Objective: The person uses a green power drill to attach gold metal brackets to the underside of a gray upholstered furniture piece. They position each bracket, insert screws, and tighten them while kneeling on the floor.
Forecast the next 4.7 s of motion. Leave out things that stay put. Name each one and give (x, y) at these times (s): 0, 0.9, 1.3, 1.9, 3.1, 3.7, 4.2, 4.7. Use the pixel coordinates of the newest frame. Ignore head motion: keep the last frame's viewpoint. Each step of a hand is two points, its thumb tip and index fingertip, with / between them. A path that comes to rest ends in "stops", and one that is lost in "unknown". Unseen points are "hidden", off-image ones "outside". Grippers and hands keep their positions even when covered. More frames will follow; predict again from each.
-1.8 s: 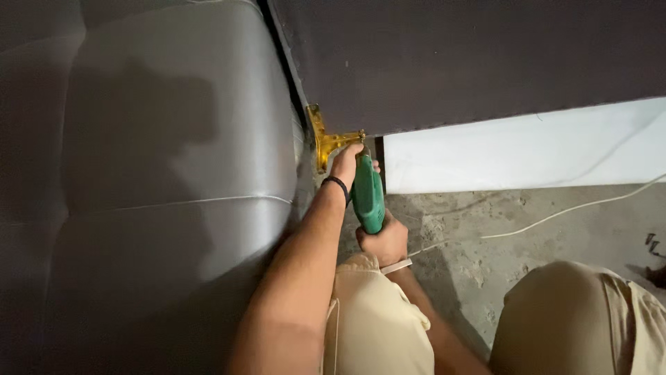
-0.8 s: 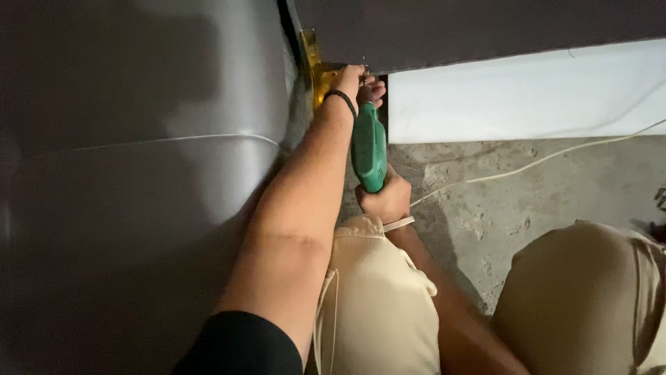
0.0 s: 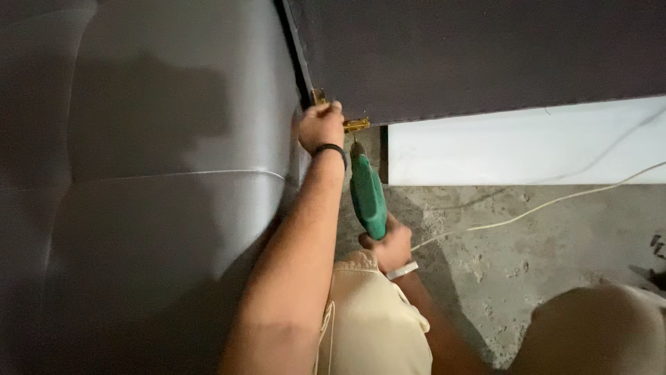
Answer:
green corded power drill: (367, 194) (352, 175) (352, 177) (373, 204) (360, 183) (362, 186) (364, 189) (368, 195)
left hand: (336, 105)/(335, 108) (322, 137)/(325, 147) (325, 140)/(327, 152) (323, 117)/(333, 132) (328, 144)/(333, 149) (334, 145)/(336, 151) (351, 141)/(346, 150) (341, 130)/(338, 141)
right hand: (364, 237)/(371, 215) (349, 212)/(359, 190) (345, 213)/(357, 197) (371, 249)/(368, 232) (360, 224)/(366, 207) (357, 221)/(364, 204) (354, 225)/(363, 209) (359, 235)/(367, 220)

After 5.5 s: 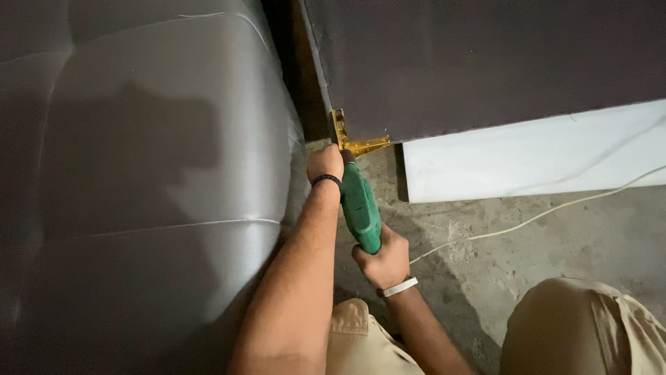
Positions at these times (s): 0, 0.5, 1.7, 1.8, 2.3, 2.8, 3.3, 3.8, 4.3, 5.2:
green corded power drill: (360, 205) (360, 204) (363, 195) (364, 191) (357, 190) (357, 188) (361, 189) (355, 190) (361, 197) (365, 192)
left hand: (333, 145)/(331, 155) (336, 146)/(332, 154) (320, 139)/(328, 143) (319, 136)/(327, 140) (324, 130)/(332, 137) (324, 129)/(329, 138) (333, 131)/(335, 133) (326, 140)/(328, 140) (334, 141)/(334, 142) (332, 135)/(340, 143)
right hand: (360, 246)/(366, 229) (357, 244)/(368, 223) (360, 239)/(368, 223) (361, 232)/(369, 220) (355, 233)/(363, 217) (354, 232)/(363, 219) (357, 231)/(365, 217) (356, 238)/(364, 226) (366, 241)/(371, 228) (367, 235)/(374, 214)

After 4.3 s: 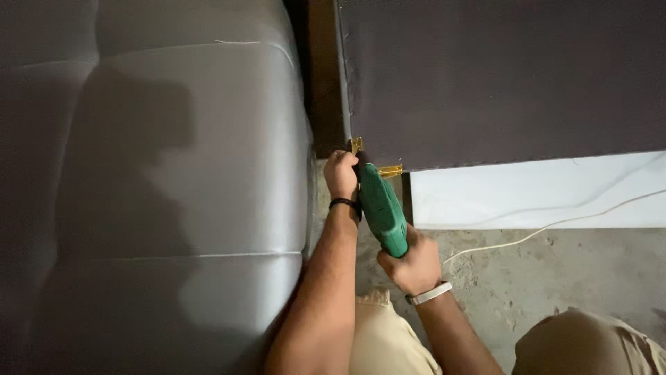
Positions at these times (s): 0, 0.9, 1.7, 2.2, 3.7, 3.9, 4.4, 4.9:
green corded power drill: (382, 209) (386, 205) (388, 206) (385, 212) (500, 203) (582, 198) outside outside
gold metal leg bracket: (383, 170) (383, 170) (383, 170) (395, 174) (357, 250) (349, 259) (331, 252) (489, 275)
left hand: (353, 156)/(353, 157) (350, 150)/(358, 159) (353, 154)/(361, 162) (356, 147)/(367, 150) (342, 216)/(332, 208) (345, 243)/(333, 227) (328, 237)/(317, 233) (476, 257)/(467, 256)
right hand: (385, 253)/(390, 240) (386, 247)/(393, 227) (387, 248)/(395, 238) (384, 255)/(394, 241) (473, 248)/(470, 214) (544, 244)/(541, 214) outside outside

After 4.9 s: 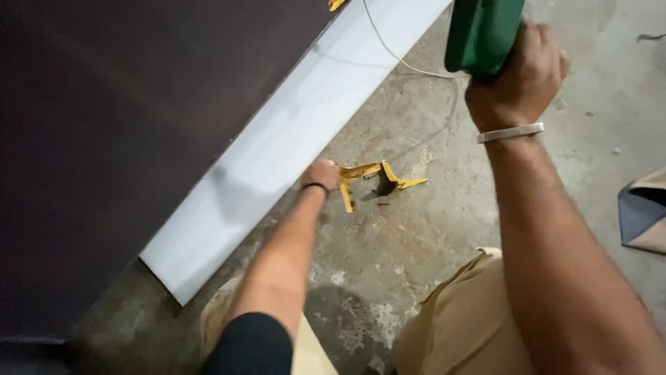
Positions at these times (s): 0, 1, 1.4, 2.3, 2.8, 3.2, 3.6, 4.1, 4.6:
green corded power drill: (484, 33) (489, 23) (502, 110) outside (470, 16) (419, 60) (425, 44) (433, 30) (435, 31)
gold metal leg bracket: (349, 179) (501, 291) stops
left hand: (336, 166)/(333, 169) (361, 51)/(358, 43) (306, 61)/(305, 12) (289, 100)/(280, 34) (387, 147)/(389, 123) (359, 74)/(360, 81) (390, 14)/(368, 13) outside outside/(366, 3)
right hand: (493, 63)/(505, 30) (471, 76)/(485, 46) (499, 157)/(498, 150) (660, 51)/outside (502, 78)/(498, 48) (456, 103)/(448, 82) (441, 91)/(434, 88) (447, 82)/(436, 73) (448, 84)/(437, 77)

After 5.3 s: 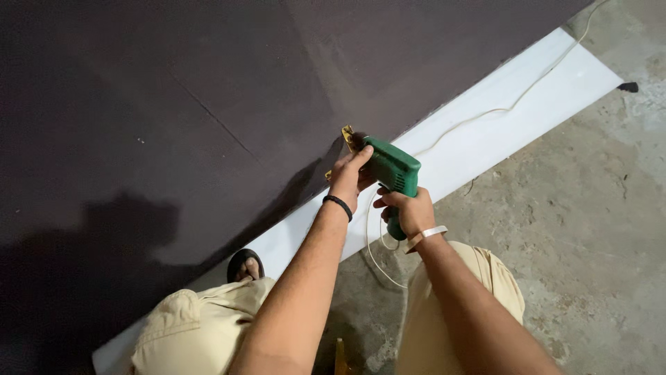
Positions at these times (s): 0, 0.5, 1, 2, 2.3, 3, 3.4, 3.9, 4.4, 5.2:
green corded power drill: (391, 168) (399, 173) (392, 178) (407, 168) (412, 165) (415, 170) (414, 173) (416, 176) (402, 166) (397, 169)
left hand: (368, 149)/(374, 149) (344, 132)/(351, 138) (343, 124)/(347, 126) (377, 133)/(376, 139) (381, 131)/(381, 142) (354, 143)/(360, 146) (358, 127)/(364, 133) (350, 138)/(353, 142) (370, 145)/(373, 152) (366, 140)/(381, 144)
right hand: (387, 196)/(382, 192) (395, 205)/(390, 198) (395, 212)/(393, 207) (404, 200)/(399, 192) (407, 197)/(402, 190) (414, 201)/(410, 192) (414, 203)/(408, 196) (419, 210)/(413, 200) (400, 198)/(394, 191) (394, 200)/(389, 194)

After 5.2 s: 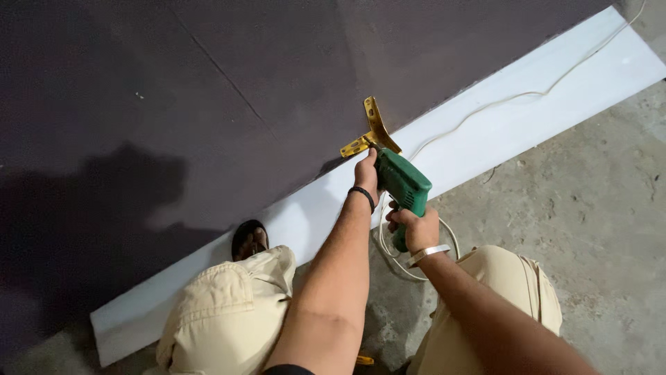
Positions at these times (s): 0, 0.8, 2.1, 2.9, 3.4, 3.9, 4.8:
green corded power drill: (403, 181) (407, 192) (385, 197) (390, 198) (399, 203) (398, 204) (388, 224)
gold metal leg bracket: (375, 133) (375, 133) (375, 133) (375, 133) (365, 170) (373, 170) hidden
left hand: (372, 148)/(387, 153) (355, 145)/(364, 154) (348, 160)/(362, 157) (355, 158)/(372, 157) (346, 157)/(358, 167) (349, 150)/(359, 156) (321, 199)/(331, 200)
right hand: (398, 212)/(393, 206) (406, 224)/(402, 216) (393, 235)/(398, 227) (395, 234)/(399, 226) (404, 238)/(408, 230) (402, 239)/(408, 230) (390, 263)/(388, 256)

